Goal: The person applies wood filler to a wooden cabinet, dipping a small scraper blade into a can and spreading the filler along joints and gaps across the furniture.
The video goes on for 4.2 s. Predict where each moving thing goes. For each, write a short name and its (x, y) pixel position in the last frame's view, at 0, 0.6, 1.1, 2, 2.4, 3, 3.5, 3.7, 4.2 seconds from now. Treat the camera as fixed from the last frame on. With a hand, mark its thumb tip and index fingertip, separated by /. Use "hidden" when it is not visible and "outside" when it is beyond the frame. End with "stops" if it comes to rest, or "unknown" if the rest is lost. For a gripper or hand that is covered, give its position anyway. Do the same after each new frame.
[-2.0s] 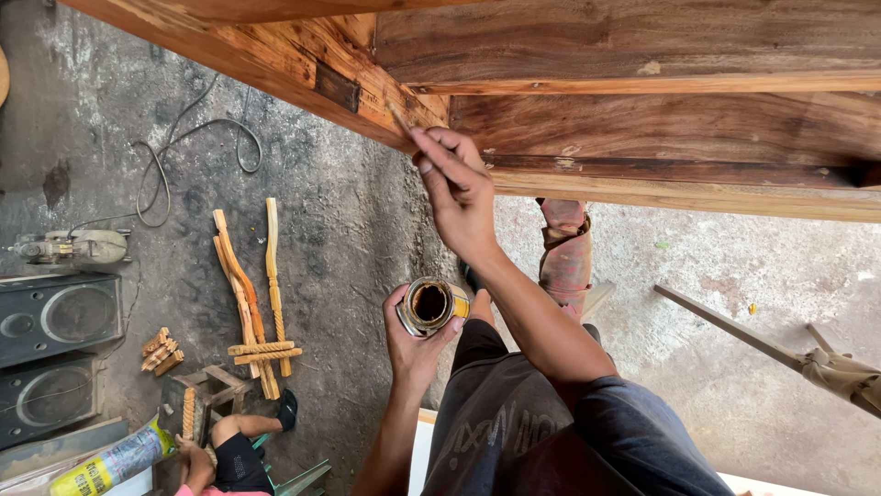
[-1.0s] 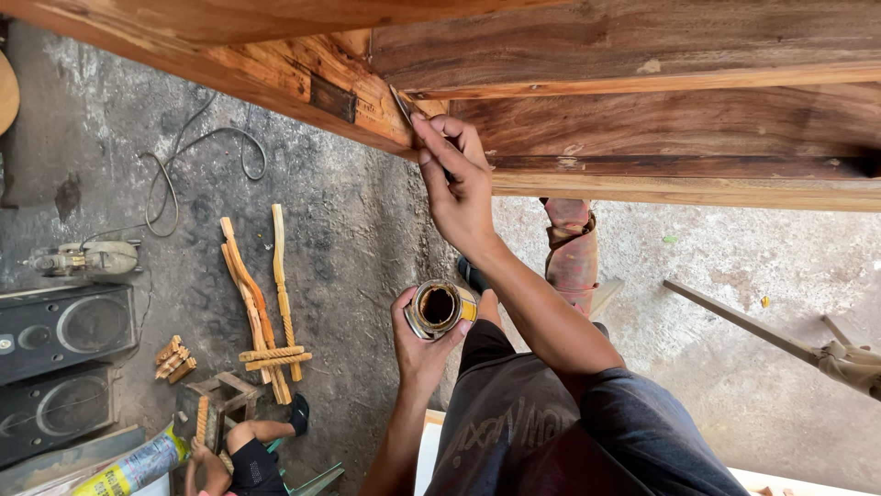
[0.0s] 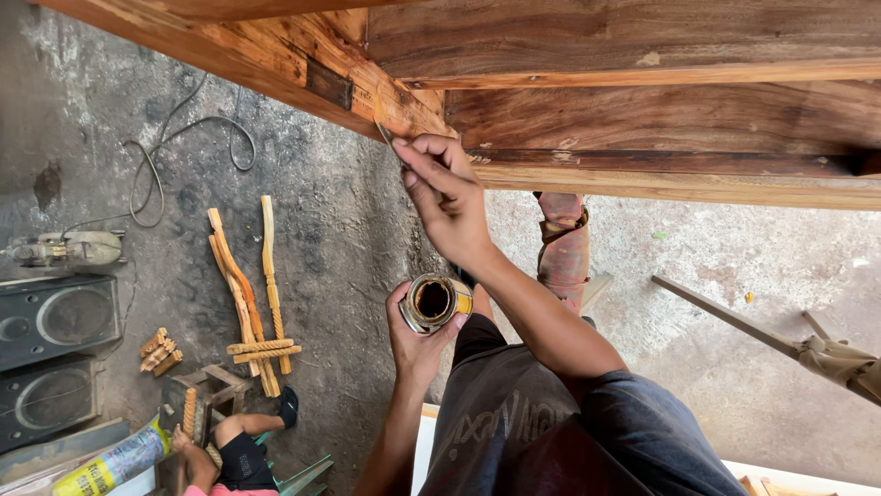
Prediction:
small yellow can of wood filler: (434, 302) (432, 301) (434, 303) (434, 300) (434, 298) (429, 301) (450, 290) stops
small metal scraper blade: (388, 138) (399, 132) (402, 132) (383, 113) (378, 128) (386, 110) (464, 280) hidden hidden
left hand: (461, 317)/(414, 283) (459, 315)/(411, 282) (462, 317)/(414, 283) (462, 315)/(416, 282) (462, 313)/(415, 281) (458, 312)/(411, 280) (471, 304)/(424, 267) (473, 302)/(427, 267) (476, 305)/(431, 265)
right hand: (408, 177)/(398, 145) (416, 161)/(405, 129) (415, 153)/(403, 121) (394, 165)/(387, 123) (391, 174)/(385, 133) (406, 156)/(394, 116) (524, 299)/(484, 273) (512, 303)/(475, 274) (496, 302)/(475, 280)

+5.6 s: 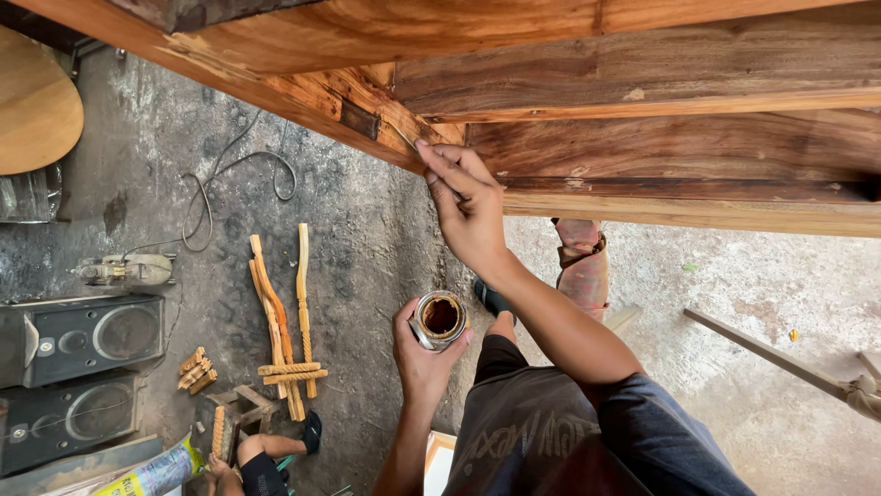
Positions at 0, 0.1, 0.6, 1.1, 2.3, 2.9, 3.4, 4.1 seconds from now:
small metal scraper blade: (407, 141) (406, 143) (404, 148) (408, 159) (405, 132) (404, 152) (397, 159) (422, 150)

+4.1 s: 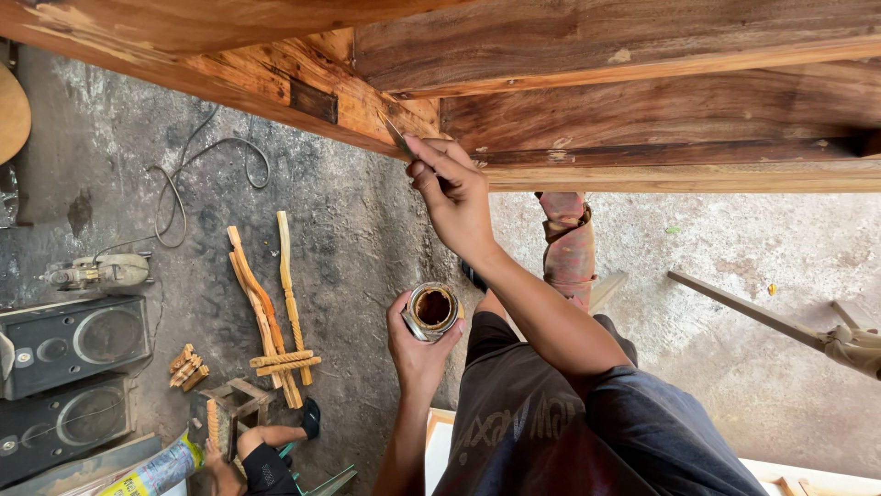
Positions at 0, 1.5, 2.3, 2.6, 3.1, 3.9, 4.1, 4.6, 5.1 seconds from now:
small metal scraper blade: (401, 141) (397, 129) (409, 135) (399, 142) (415, 130) (394, 136) (393, 134) (421, 143) (408, 135)

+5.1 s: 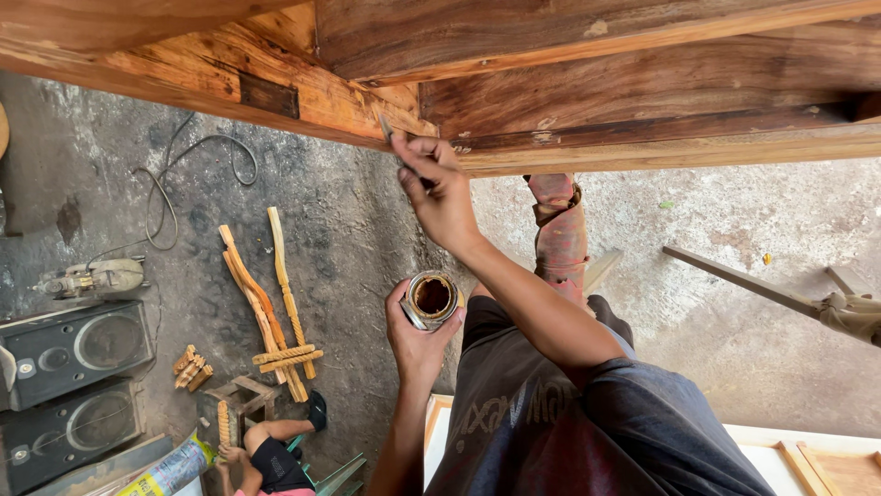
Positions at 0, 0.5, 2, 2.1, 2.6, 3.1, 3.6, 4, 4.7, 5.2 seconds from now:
small yellow can of wood filler: (431, 298) (432, 298) (430, 298) (431, 302) (431, 299) (417, 304) (395, 307) (411, 302) (416, 304) (418, 304)
small metal scraper blade: (388, 132) (387, 132) (365, 131) (377, 126) (362, 138) (429, 159) (393, 165) (421, 167) (400, 162) (391, 162)
left hand: (462, 311)/(408, 282) (463, 311)/(408, 281) (461, 311)/(407, 282) (461, 312)/(407, 284) (461, 312)/(408, 283) (448, 313)/(394, 287) (423, 313)/(370, 295) (435, 312)/(383, 287) (443, 315)/(393, 290) (445, 315)/(395, 289)
right hand: (401, 174)/(394, 139) (401, 172)/(392, 139) (390, 172)/(380, 136) (391, 167)/(380, 132) (385, 173)/(375, 138) (436, 180)/(431, 156) (388, 199)/(390, 165) (431, 193)/(426, 164) (410, 200)/(406, 170) (406, 200)/(401, 169)

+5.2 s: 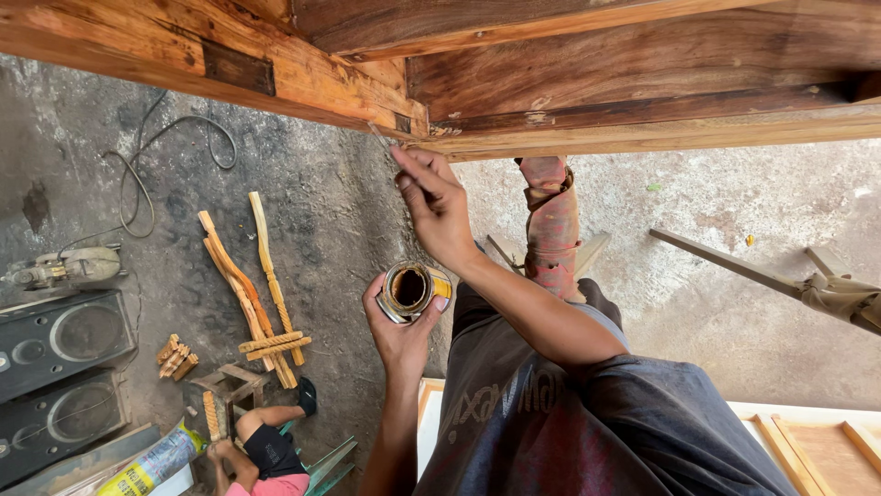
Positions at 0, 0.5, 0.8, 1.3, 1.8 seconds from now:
small metal scraper blade: (384, 141) (404, 131) (378, 140) (384, 132) (386, 125)

